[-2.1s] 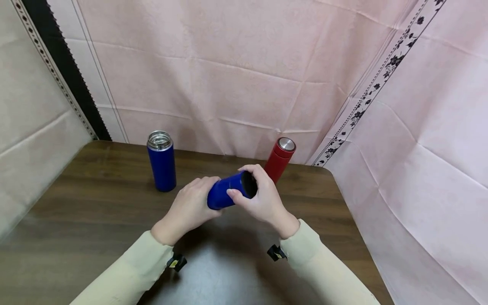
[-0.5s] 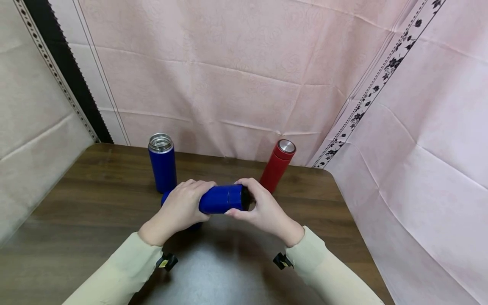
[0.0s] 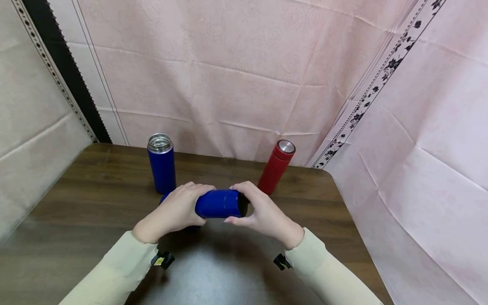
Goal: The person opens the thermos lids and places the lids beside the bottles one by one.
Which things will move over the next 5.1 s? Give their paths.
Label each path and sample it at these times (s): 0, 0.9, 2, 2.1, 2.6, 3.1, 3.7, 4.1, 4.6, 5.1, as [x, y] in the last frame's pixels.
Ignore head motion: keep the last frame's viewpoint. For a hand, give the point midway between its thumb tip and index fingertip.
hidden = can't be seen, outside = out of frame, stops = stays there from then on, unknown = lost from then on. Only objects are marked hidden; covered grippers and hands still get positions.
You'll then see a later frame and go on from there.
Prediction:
blue thermos lid: [236, 204] [239, 192] [233, 204] [234, 200] [235, 195] stops
left hand: [211, 206] [209, 196] stops
right hand: [227, 205] [229, 192] [223, 204] [224, 200] [227, 192] [226, 195] stops

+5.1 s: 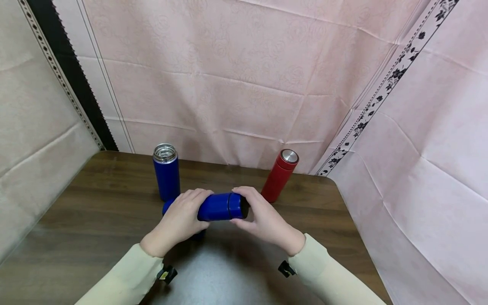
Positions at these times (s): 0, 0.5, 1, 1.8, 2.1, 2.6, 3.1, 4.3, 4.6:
blue thermos lid: [239, 206] [241, 204] [241, 205] [243, 205] [242, 206] [242, 207] [243, 209] [247, 209] [248, 209]
left hand: [212, 208] [212, 208] [212, 208] [213, 209] [212, 209] [212, 210] [211, 210] [201, 207] [201, 206]

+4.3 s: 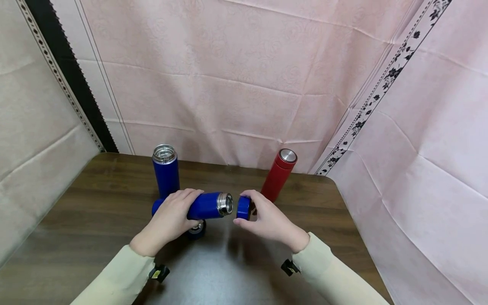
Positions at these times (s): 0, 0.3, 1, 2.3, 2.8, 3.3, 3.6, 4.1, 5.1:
slim blue thermos bottle: [195, 207] [194, 205] [202, 192] [208, 169] stops
blue thermos lid: [246, 208] [247, 208] [247, 209] [225, 212] stops
left hand: [201, 207] [200, 205] [208, 192] [210, 166] [210, 167] [209, 166] [210, 166] [208, 169] [226, 187]
right hand: [236, 209] [238, 208] [238, 208] [221, 210] [221, 212] [221, 212] [221, 212] [229, 207] [280, 195]

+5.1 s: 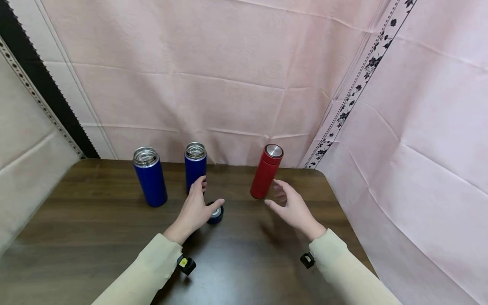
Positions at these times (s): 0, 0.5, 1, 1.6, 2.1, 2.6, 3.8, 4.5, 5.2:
red thermos bottle: [265, 175] [265, 175] [265, 175] [264, 177] [264, 187] [253, 190] [214, 210] [214, 217] [202, 210]
red thermos lid with silver top: [273, 154] [273, 154] [273, 154] [273, 158] [274, 168] [268, 167] [242, 189] [240, 199] [239, 195]
left hand: [213, 187] [234, 184] [249, 182] [264, 177] [263, 184] [258, 189] [230, 208] [229, 217] [221, 209]
right hand: [268, 191] [276, 169] [267, 155] [265, 158] [268, 167] [261, 164] [233, 186] [229, 196] [230, 192]

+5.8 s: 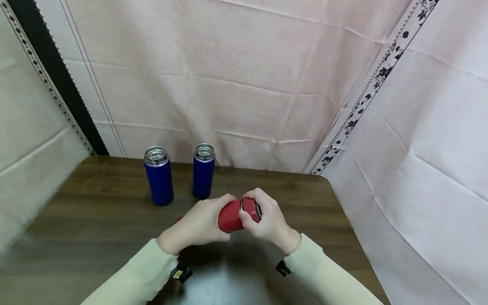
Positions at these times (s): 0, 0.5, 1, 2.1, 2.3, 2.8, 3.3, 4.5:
red thermos bottle: [215, 220] [213, 221] [204, 213] [206, 216] [205, 214] [202, 213] [201, 215] [199, 217]
red thermos lid with silver top: [251, 209] [248, 207] [245, 203] [241, 206] [241, 203] [241, 203] [240, 204] [239, 209]
left hand: [233, 220] [233, 219] [224, 210] [223, 216] [223, 212] [222, 211] [221, 213] [220, 215]
right hand: [240, 207] [236, 205] [236, 197] [232, 208] [233, 202] [236, 198] [232, 204] [232, 211]

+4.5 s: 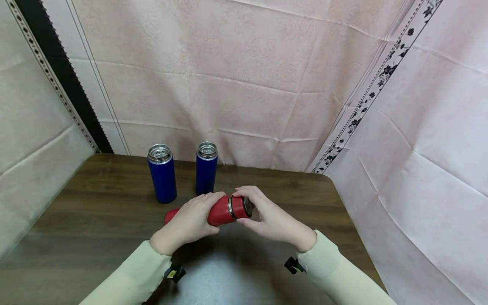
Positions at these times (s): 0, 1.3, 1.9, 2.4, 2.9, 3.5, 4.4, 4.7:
red thermos bottle: [202, 214] [203, 214] [203, 214] [202, 214] [203, 214] [202, 214] [208, 210] [216, 204]
red thermos lid with silver top: [242, 207] [241, 203] [242, 201] [242, 202] [241, 204] [247, 202] [262, 204] [267, 205]
left hand: [222, 212] [222, 211] [222, 211] [221, 211] [221, 211] [220, 211] [224, 206] [230, 202]
right hand: [235, 209] [231, 203] [233, 197] [232, 200] [233, 203] [239, 202] [252, 202] [258, 203]

